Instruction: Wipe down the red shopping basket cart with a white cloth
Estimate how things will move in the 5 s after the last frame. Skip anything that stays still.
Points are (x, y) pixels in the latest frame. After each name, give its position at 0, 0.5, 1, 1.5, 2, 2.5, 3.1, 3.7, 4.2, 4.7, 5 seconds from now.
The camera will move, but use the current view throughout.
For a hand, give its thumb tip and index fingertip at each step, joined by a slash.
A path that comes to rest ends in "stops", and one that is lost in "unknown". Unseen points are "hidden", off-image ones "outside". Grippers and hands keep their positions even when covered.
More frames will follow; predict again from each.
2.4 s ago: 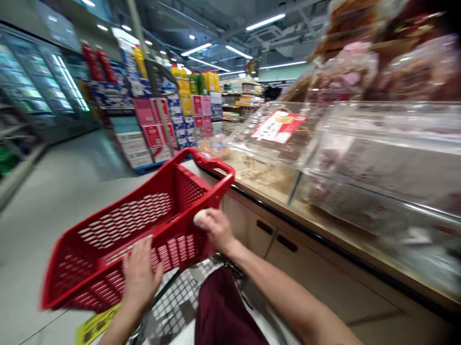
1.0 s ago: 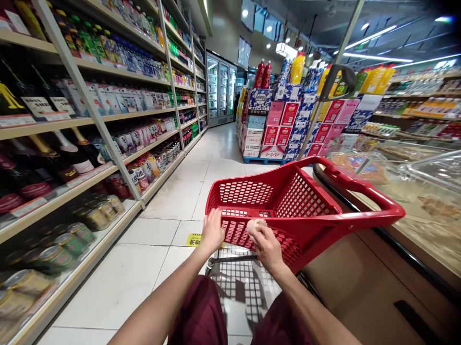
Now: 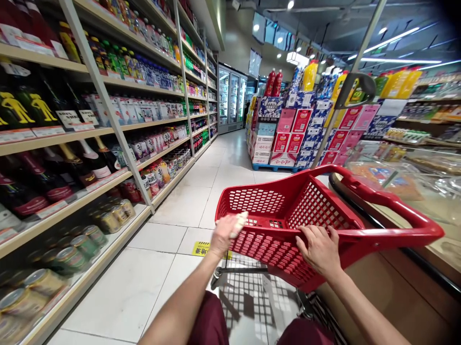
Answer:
white cloth: (238, 223) (217, 218) (225, 218) (258, 224) (230, 215) (226, 218) (258, 222) (250, 220) (301, 229) (358, 231) (375, 238)
red shopping basket cart: (297, 222) (290, 222) (292, 224) (292, 222) (290, 218) (290, 220) (290, 221) (290, 219) (288, 220) (289, 219) (294, 224)
left hand: (236, 231)/(240, 221) (224, 227)/(228, 215) (230, 231)/(233, 216) (247, 232)/(256, 222) (234, 228)/(241, 216) (231, 228)/(236, 215) (243, 232)/(250, 220) (248, 230)/(255, 218) (286, 238)/(294, 225) (345, 241)/(358, 230) (359, 251)/(371, 239)
right hand: (296, 237)/(297, 229) (293, 238)/(294, 231) (292, 238)/(294, 231) (295, 239)/(293, 228) (318, 230)/(315, 228) (322, 233)/(320, 231) (323, 237)/(316, 230) (341, 233)/(335, 228) (372, 233)/(364, 224) (395, 245)/(385, 228) (403, 252)/(392, 234)

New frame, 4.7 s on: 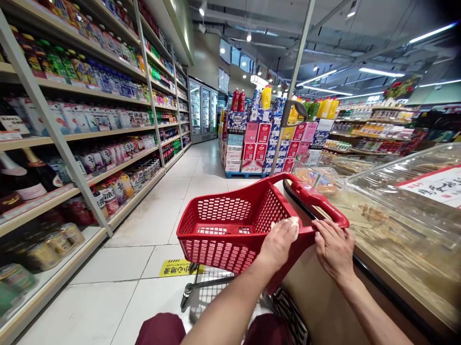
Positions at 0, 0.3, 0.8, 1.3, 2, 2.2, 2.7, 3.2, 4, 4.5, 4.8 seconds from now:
white cloth: (293, 227) (303, 231) (244, 236) (185, 236) (186, 233) (219, 238) (198, 228) (234, 237) (235, 247) (200, 246) (191, 251)
red shopping basket cart: (245, 224) (249, 228) (253, 231) (254, 233) (253, 231) (254, 233) (251, 230) (251, 232) (252, 236) stops
left hand: (285, 237)/(293, 226) (294, 244)/(301, 232) (231, 246)/(240, 236) (194, 247)/(197, 233) (191, 247)/(196, 232) (207, 248)/(215, 235) (207, 243)/(214, 228) (224, 247)/(232, 232) (229, 246)/(237, 238) (179, 252)/(192, 242) (177, 255)/(191, 243)
right hand: (316, 234)/(310, 221) (320, 239)/(314, 225) (271, 243)/(265, 236) (262, 245)/(259, 239) (263, 244)/(259, 239) (269, 242)/(264, 236) (283, 240)/(278, 233) (284, 241)/(278, 234) (242, 268)/(248, 242) (194, 264)/(186, 262) (188, 271)/(181, 268)

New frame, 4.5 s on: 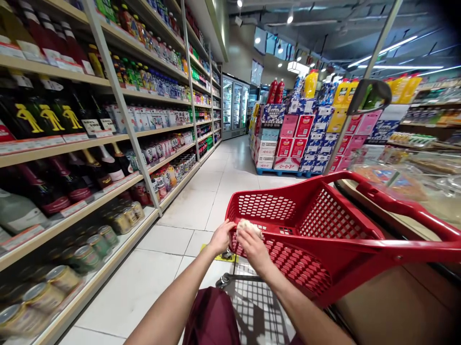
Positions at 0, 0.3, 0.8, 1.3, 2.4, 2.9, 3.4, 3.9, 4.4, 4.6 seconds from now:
white cloth: (249, 229) (239, 233) (255, 247) (267, 243) (280, 225) (284, 260) (303, 266) (310, 262) (405, 241) (373, 252)
red shopping basket cart: (306, 233) (304, 230) (305, 228) (303, 224) (298, 224) (298, 226) (290, 226) stops
left hand: (228, 232)/(239, 225) (226, 234)/(238, 225) (236, 240)/(246, 224) (243, 242)/(253, 226) (250, 242)/(262, 224) (251, 242)/(263, 225) (278, 256)/(289, 233) (297, 265)/(300, 263) (293, 264)/(303, 246) (270, 249)/(275, 229)
right hand: (245, 244)/(236, 241) (238, 250)/(231, 246) (256, 254)/(249, 253) (272, 258)/(261, 249) (286, 247)/(277, 242) (292, 262)/(284, 258) (314, 276)/(303, 270) (320, 262)/(317, 248) (391, 258)/(395, 236) (375, 262)/(361, 246)

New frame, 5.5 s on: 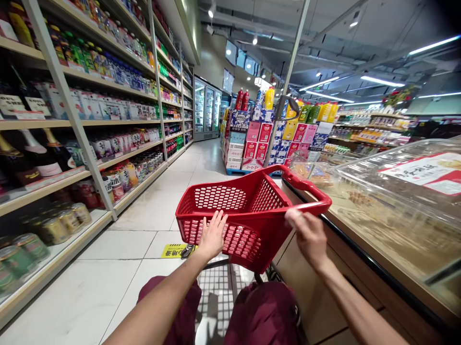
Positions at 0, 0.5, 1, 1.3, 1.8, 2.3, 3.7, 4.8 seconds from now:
white cloth: (292, 216) (271, 217) (233, 231) (193, 241) (186, 245) (172, 238) (199, 224) (239, 225)
left hand: (219, 236)/(227, 215) (211, 237)/(219, 217) (186, 240)/(191, 218) (182, 238)/(184, 219) (189, 240)/(195, 242) (170, 234)/(177, 237) (181, 238)/(187, 223) (215, 240)/(223, 220)
right hand: (296, 227)/(289, 217) (274, 229)/(267, 221) (232, 235)/(223, 229) (200, 240)/(190, 237) (190, 245)/(186, 232) (174, 244)/(168, 235) (202, 242)/(195, 238) (240, 240)/(233, 234)

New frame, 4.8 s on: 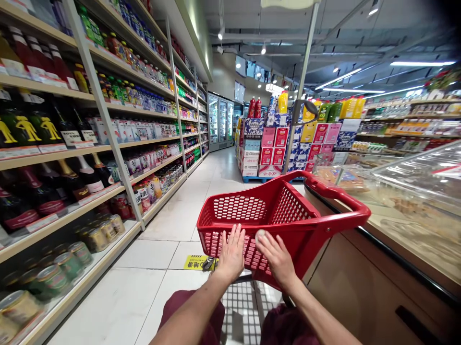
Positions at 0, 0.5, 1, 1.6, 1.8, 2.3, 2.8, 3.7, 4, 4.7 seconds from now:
white cloth: (260, 237) (275, 236) (308, 239) (304, 211) (308, 214) (281, 219) (325, 210) (271, 221) (256, 224) (216, 227)
left hand: (236, 252)/(244, 231) (248, 250)/(256, 229) (266, 246)/(272, 226) (262, 245)/(269, 223) (261, 247)/(268, 224) (263, 248)/(265, 224) (249, 248)/(252, 224) (244, 251)/(247, 227) (235, 251)/(236, 228) (202, 250)/(204, 228)
right hand: (263, 253)/(254, 246) (285, 251)/(273, 241) (319, 257)/(302, 246) (318, 225)/(303, 217) (320, 224)/(307, 215) (307, 229)/(294, 223) (318, 224)/(306, 214) (286, 232)/(271, 222) (272, 234)/(260, 224) (227, 235)/(217, 228)

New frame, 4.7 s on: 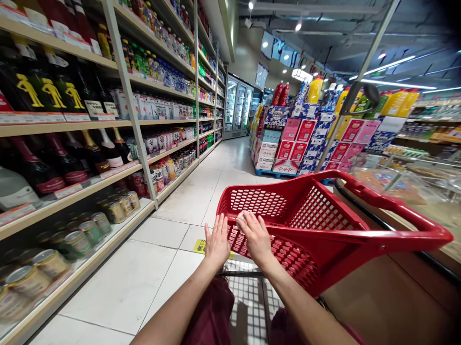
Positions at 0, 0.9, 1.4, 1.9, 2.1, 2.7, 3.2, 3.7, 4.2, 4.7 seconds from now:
white cloth: (242, 218) (247, 228) (239, 231) (270, 255) (279, 235) (304, 243) (334, 244) (354, 248) (396, 227) (367, 221)
red shopping basket cart: (297, 224) (299, 226) (300, 225) (301, 225) (302, 220) (297, 220) (293, 218) (289, 220) (287, 219) (284, 215)
left hand: (224, 240)/(227, 217) (219, 244)/(222, 221) (215, 254)/(217, 230) (243, 255)/(248, 230) (252, 255)/(258, 231) (280, 257)/(286, 236) (297, 257)/(307, 234) (308, 253)/(318, 230) (311, 250)/(320, 225) (308, 249)/(320, 225)
right hand: (254, 229)/(243, 220) (247, 248)/(236, 241) (241, 246)/(235, 239) (273, 256)/(265, 248) (281, 256)/(275, 246) (304, 260)/(296, 251) (336, 260)/(326, 249) (360, 259)/(347, 249) (384, 241)/(375, 226) (391, 238)/(367, 222)

